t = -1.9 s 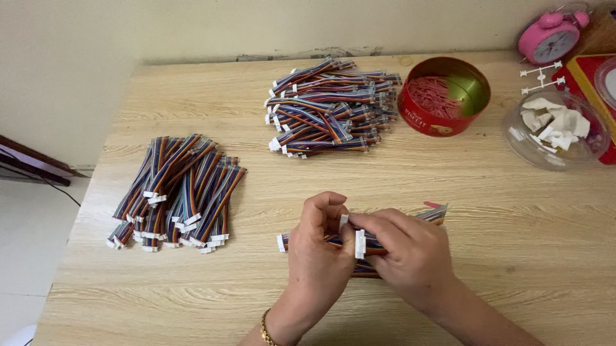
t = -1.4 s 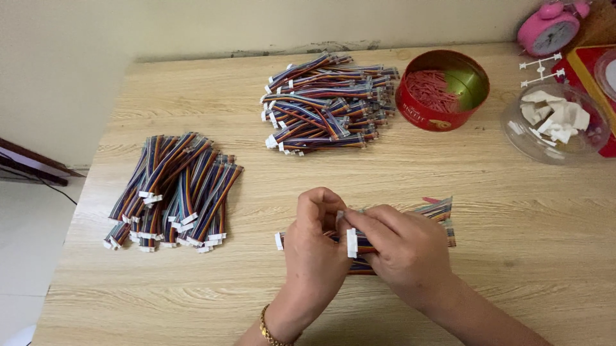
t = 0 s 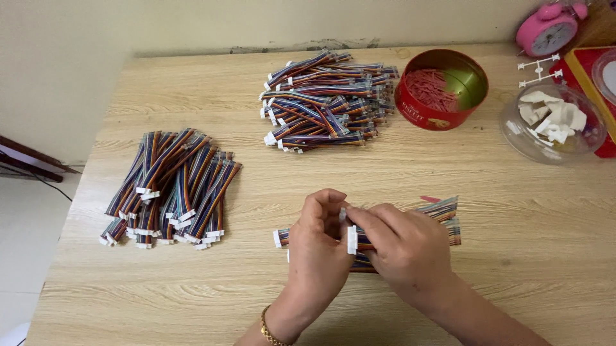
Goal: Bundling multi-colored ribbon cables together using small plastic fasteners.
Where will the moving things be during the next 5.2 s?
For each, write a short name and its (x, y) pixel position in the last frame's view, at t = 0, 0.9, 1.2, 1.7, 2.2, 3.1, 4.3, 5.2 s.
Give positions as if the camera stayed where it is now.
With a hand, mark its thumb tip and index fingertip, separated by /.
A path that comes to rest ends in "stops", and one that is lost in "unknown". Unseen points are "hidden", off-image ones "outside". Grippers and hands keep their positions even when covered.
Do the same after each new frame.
ribbon cable with wide white connector: (370, 239) (385, 224) (387, 224) (392, 221) (429, 229) (413, 212) (467, 198) (439, 186)
multicolored ribbon cable: (399, 213) (392, 212) (393, 213) (394, 215) (393, 211) (366, 211) (360, 232) (360, 232)
multicolored ribbon cable: hidden hidden hidden hidden hidden hidden (294, 94) (309, 184)
left hand: (349, 218)/(343, 197) (345, 217)/(348, 198) (349, 219)/(356, 208) (343, 215)/(350, 209) (351, 225)/(358, 218) (321, 213)/(328, 207) (267, 109)/(259, 99) (257, 209)/(254, 199)
right hand: (363, 238)/(351, 207) (361, 233)/(355, 206) (360, 235)/(359, 205) (364, 247)/(368, 191) (373, 228)/(384, 222) (385, 221)/(387, 203) (435, 191)/(446, 190) (428, 191)/(434, 187)

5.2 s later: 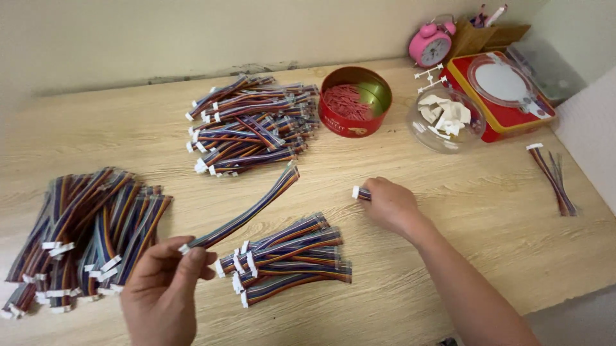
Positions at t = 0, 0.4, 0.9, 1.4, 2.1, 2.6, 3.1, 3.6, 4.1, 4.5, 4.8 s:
ribbon cable with wide white connector: (371, 195) (391, 222) (369, 248) (406, 219) (405, 271) (373, 288) (358, 273) (341, 263) (349, 273) (364, 286) (380, 289)
multicolored ribbon cable: (248, 215) (277, 208) (324, 210) (333, 227) (349, 207) (356, 215) (373, 230) (343, 232) (352, 241) (375, 248) (386, 253)
small red plastic strip: hidden hidden hidden hidden hidden (330, 259) (325, 262) (305, 256) (310, 270) (325, 277) (337, 282)
left hand: (194, 252)/(190, 242) (231, 242)/(234, 228) (267, 248)/(273, 237) (278, 249)/(282, 246) (287, 241)/(292, 237) (302, 257)/(304, 249) (302, 256)/(305, 245) (291, 253)/(298, 250) (297, 265)/(307, 262) (310, 271)/(318, 267) (321, 273)/(330, 275)
right hand: (362, 202)/(367, 196) (361, 210)/(360, 206) (338, 241)/(334, 239) (376, 214)/(371, 213) (396, 221)/(389, 223) (339, 276)/(326, 249) (330, 278)/(326, 248) (311, 271)/(297, 244) (315, 287)/(307, 261) (335, 297)/(325, 265) (346, 299)/(336, 267)

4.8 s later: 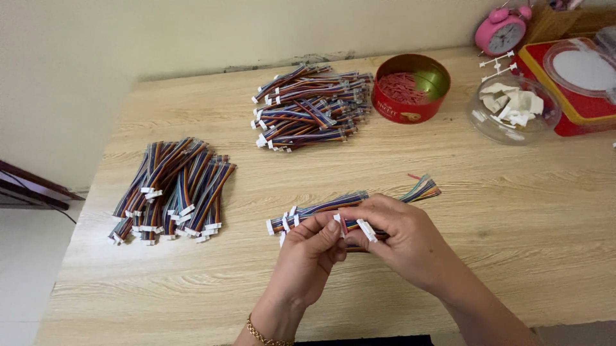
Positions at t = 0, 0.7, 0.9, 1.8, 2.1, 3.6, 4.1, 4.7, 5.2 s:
ribbon cable with wide white connector: (379, 234) (382, 234) (373, 242) (443, 242) (437, 232) (396, 204) (384, 206) (380, 208) (373, 206)
multicolored ribbon cable: (390, 206) (400, 204) (401, 212) (393, 211) (387, 211) (375, 205) (368, 212) (366, 214) (358, 216)
small red plastic strip: (344, 227) hidden hidden hidden hidden (339, 207) (333, 216) (331, 217) hidden
left hand: (332, 220)/(339, 224) (347, 218)/(353, 213) (344, 221)/(350, 216) (337, 216)/(342, 210) (333, 218)/(339, 216) (334, 209)/(338, 203) (324, 214)/(332, 212) (325, 215)/(333, 213) (316, 215)/(323, 212)
right hand: (348, 238)/(342, 212) (355, 238)/(349, 211) (359, 244)/(346, 211) (404, 254)/(419, 212) (402, 238)/(411, 210) (346, 206)/(356, 200) (336, 214)/(347, 210) (333, 215)/(345, 209) (335, 210)/(344, 208)

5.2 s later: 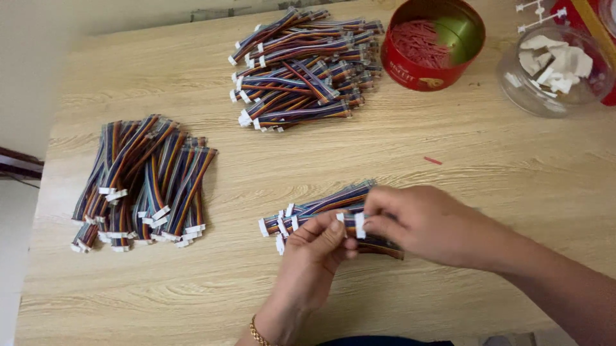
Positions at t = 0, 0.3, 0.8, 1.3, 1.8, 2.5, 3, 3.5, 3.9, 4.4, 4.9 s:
ribbon cable with wide white connector: (414, 223) (422, 188) (464, 161) (465, 158) (458, 171) (420, 213) (392, 215) (382, 203) (363, 208) (356, 210) (366, 210)
multicolored ribbon cable: (385, 219) (361, 205) (342, 211) (342, 211) (342, 211) (342, 211) hidden hidden hidden hidden hidden
multicolored ribbon cable: (265, 34) (265, 34) (265, 34) (249, 36) (255, 98) (370, 162) (370, 171) (368, 175) (378, 185) stops
small red plastic strip: (433, 161) (433, 161) (433, 161) (433, 161) hidden hidden hidden (354, 189) (340, 203) stops
left hand: (337, 225)/(345, 221) (307, 210)/(311, 205) (217, 67)/(213, 60) (229, 66)/(216, 59) (222, 158)/(215, 145) (313, 196)/(317, 187) (320, 196)/(324, 188) (321, 198)/(325, 190) (330, 201)/(321, 180) (328, 202)/(320, 179) (321, 203)/(320, 186)
right hand: (365, 228)/(375, 223) (406, 192)/(406, 191) (449, 168)/(458, 162) (449, 161)/(454, 154) (432, 164)/(430, 154) (389, 215)/(379, 202) (363, 217)/(353, 206) (357, 208)/(347, 181) (348, 222)/(333, 189) (336, 226)/(325, 196) (338, 223)/(327, 193)

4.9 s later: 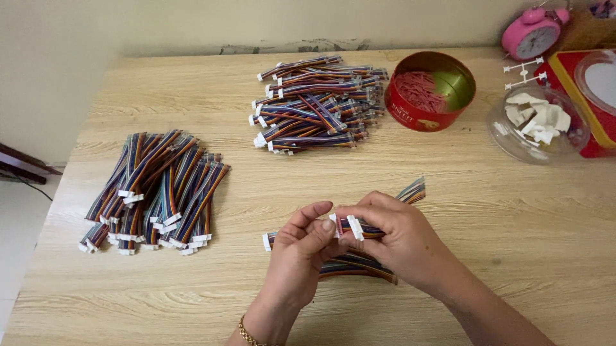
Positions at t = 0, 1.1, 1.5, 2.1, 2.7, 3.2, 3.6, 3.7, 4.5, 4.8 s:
ribbon cable with wide white connector: (372, 232) (363, 234) (368, 238) (371, 229) (375, 223) (368, 231) (367, 232) (370, 231) (416, 231) (423, 232)
multicolored ribbon cable: (383, 210) (395, 201) (392, 200) (393, 199) (393, 199) (396, 200) (394, 203) (394, 202) (392, 200) (390, 205)
small red plastic strip: (340, 227) hidden hidden hidden hidden hidden hidden hidden (343, 214) (351, 229)
left hand: (328, 222)/(328, 207) (338, 226)/(337, 204) (347, 227)/(346, 203) (338, 220)/(335, 190) (340, 214)/(334, 192) (343, 226)/(344, 205) (339, 232)/(336, 201) (345, 227)/(340, 200) (342, 221)/(345, 205) (347, 236)/(352, 219)
right hand: (345, 242)/(336, 213) (354, 236)/(341, 212) (356, 241)/(343, 214) (358, 235)/(343, 210) (354, 233)/(342, 206) (356, 235)/(345, 210) (356, 236)/(345, 211) (356, 235)/(345, 209) (368, 226)/(376, 225) (365, 237)/(381, 232)

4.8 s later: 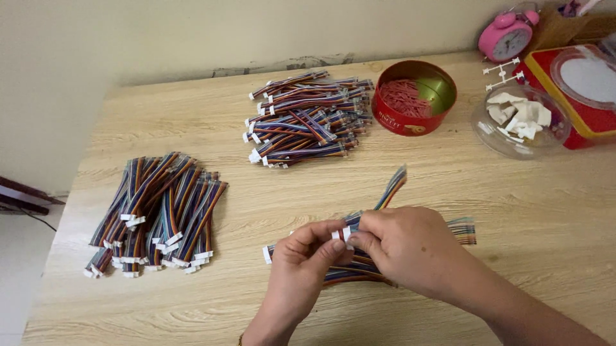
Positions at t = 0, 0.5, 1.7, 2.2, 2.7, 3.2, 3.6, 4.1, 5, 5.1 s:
ribbon cable with wide white connector: (409, 233) (411, 238) (412, 248) (417, 249) (414, 247) (414, 247) (410, 249) (418, 241) (403, 245) (397, 242)
multicolored ribbon cable: (377, 209) (377, 213) (383, 229) (382, 231) (379, 230) (385, 225) (379, 224) (387, 219) (377, 215) (369, 216)
small red plastic strip: (342, 235) (347, 241) (348, 256) (351, 263) (353, 257) (351, 251) (351, 250) (349, 249) hidden hidden
left hand: (338, 242)/(342, 225) (346, 247)/(349, 234) (346, 259)/(349, 249) (347, 265)/(349, 257) (352, 263)/(348, 259) (346, 249)/(351, 244) (347, 250)/(351, 246) (342, 249)/(348, 243) (326, 240)/(332, 235) (325, 242)/(330, 236)
right hand: (354, 241)/(369, 235) (360, 246)/(370, 243) (364, 258)/(372, 255) (364, 264)/(380, 261) (367, 262)/(381, 258) (362, 256)/(378, 253) (362, 255)/(376, 254) (362, 249)/(377, 246) (352, 247)/(366, 249) (348, 249)/(362, 247)

